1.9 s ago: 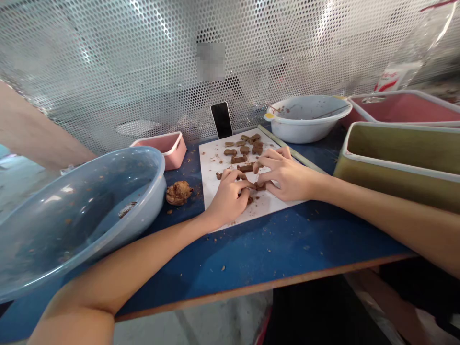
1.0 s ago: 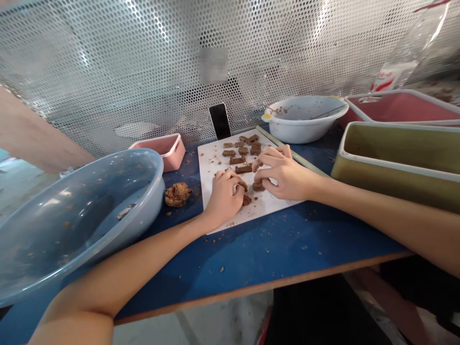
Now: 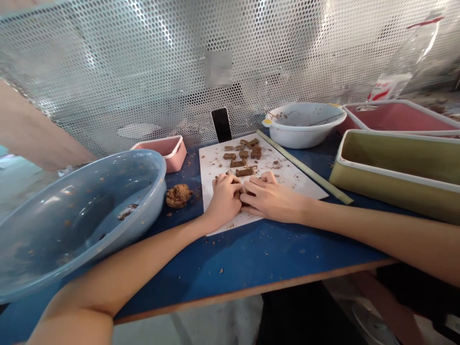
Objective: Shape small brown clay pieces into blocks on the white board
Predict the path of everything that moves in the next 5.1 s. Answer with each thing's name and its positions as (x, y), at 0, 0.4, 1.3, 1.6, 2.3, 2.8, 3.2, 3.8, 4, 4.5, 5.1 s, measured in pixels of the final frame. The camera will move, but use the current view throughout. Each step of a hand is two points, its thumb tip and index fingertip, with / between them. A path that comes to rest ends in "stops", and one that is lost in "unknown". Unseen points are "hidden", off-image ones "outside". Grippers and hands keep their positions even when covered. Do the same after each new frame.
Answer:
right hand: (241, 206)/(247, 201) (242, 207)/(250, 207) (255, 181)/(258, 185) (257, 179)/(248, 180) (254, 180)/(255, 181) (252, 183)/(263, 179) (254, 176)/(263, 176) (259, 170)/(251, 172) (255, 174)/(258, 177) (260, 165)/(270, 176) (268, 174)/(263, 173)

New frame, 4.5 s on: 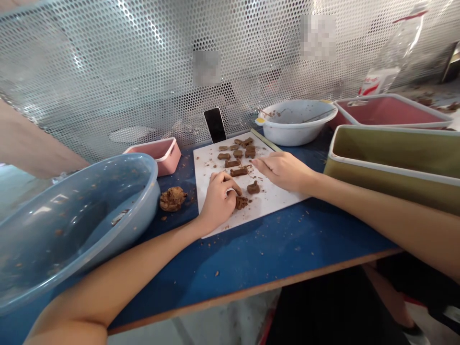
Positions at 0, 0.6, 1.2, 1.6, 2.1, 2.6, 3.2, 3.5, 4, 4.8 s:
left hand: (227, 192)/(239, 197) (228, 191)/(240, 197) (229, 192)/(241, 198) (229, 192)/(241, 198) (230, 192)/(242, 197) (230, 192)/(242, 198) (239, 185)/(248, 188) (240, 180)/(252, 185) stops
right hand: (254, 164)/(264, 174) (263, 172)/(257, 172) (259, 178)/(254, 185) (259, 179)/(252, 186) (254, 181)/(257, 181) (255, 181)/(256, 184) (267, 175)/(259, 181) (267, 175)/(262, 182) (265, 177)/(264, 184) (264, 179)/(260, 186)

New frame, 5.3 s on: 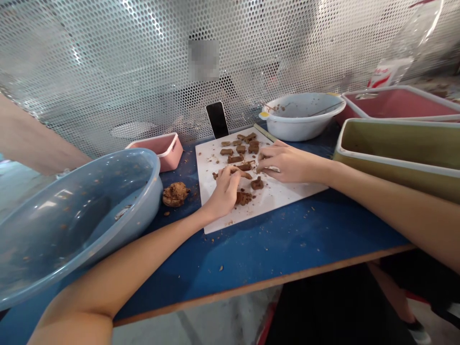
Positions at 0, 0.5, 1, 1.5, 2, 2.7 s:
right hand: (265, 170)/(260, 176) (275, 170)/(259, 182) stops

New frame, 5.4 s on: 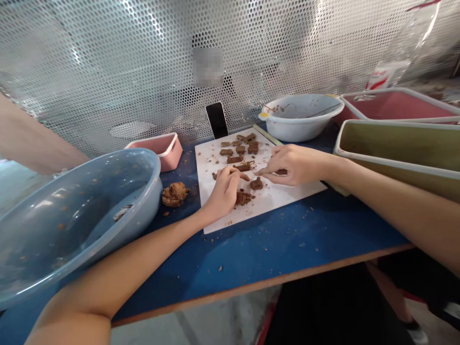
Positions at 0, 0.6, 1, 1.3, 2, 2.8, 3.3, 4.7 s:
left hand: (235, 171)/(248, 182) (236, 173)/(249, 183) (245, 183)/(249, 188) (242, 187)/(252, 193) (238, 183)/(247, 191) (238, 186)/(248, 192) (237, 185)/(247, 192) (236, 186)/(244, 186)
right hand: (264, 177)/(264, 182) (264, 169)/(262, 172) (264, 167)/(258, 166) (266, 175)/(255, 183) (254, 183)/(256, 183) (252, 183)/(256, 188) (253, 183)/(256, 184) (253, 182)/(260, 185)

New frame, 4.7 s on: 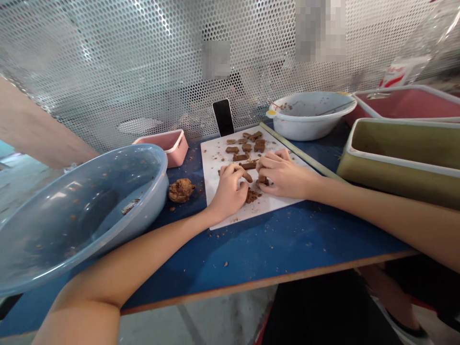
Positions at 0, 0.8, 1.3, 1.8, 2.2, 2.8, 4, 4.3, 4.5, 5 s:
small brown clay scrap: hidden hidden hidden (272, 159) (270, 157) (271, 156) (269, 163) (266, 164) (265, 165) (263, 174)
left hand: (241, 183)/(250, 184) (241, 184)/(249, 185) (241, 183)/(250, 185) (241, 183)/(250, 185) (240, 184)/(250, 185) (241, 184)/(251, 185) (240, 183)/(251, 185) (241, 183)/(251, 185) (240, 184)/(251, 185) (255, 175)/(256, 178)
right hand: (259, 180)/(265, 184) (257, 181)/(262, 182) (272, 166)/(269, 163) (266, 164)/(265, 163) (265, 159)/(260, 160) (265, 157)/(272, 163) (264, 162)/(264, 167) (263, 164)/(261, 166) (262, 165)/(260, 167) (259, 180)/(250, 171)

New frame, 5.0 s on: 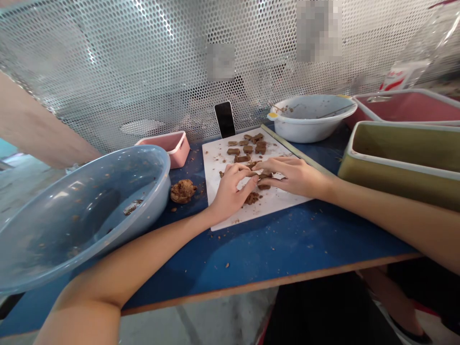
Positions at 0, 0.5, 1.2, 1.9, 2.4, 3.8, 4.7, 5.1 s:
small brown clay scrap: (264, 175) (263, 174) (267, 169) (267, 170) (268, 175) (270, 172) (272, 175) (275, 177)
left hand: (257, 177)/(258, 180) (255, 176)/(254, 181) (249, 176)/(245, 185) stops
right hand: (260, 182)/(251, 172) (260, 177)/(253, 179) (264, 169)/(265, 174) (262, 173)/(254, 170) (261, 183)/(261, 180) (264, 173)/(268, 178) (264, 169)/(264, 174) (267, 167)/(278, 179)

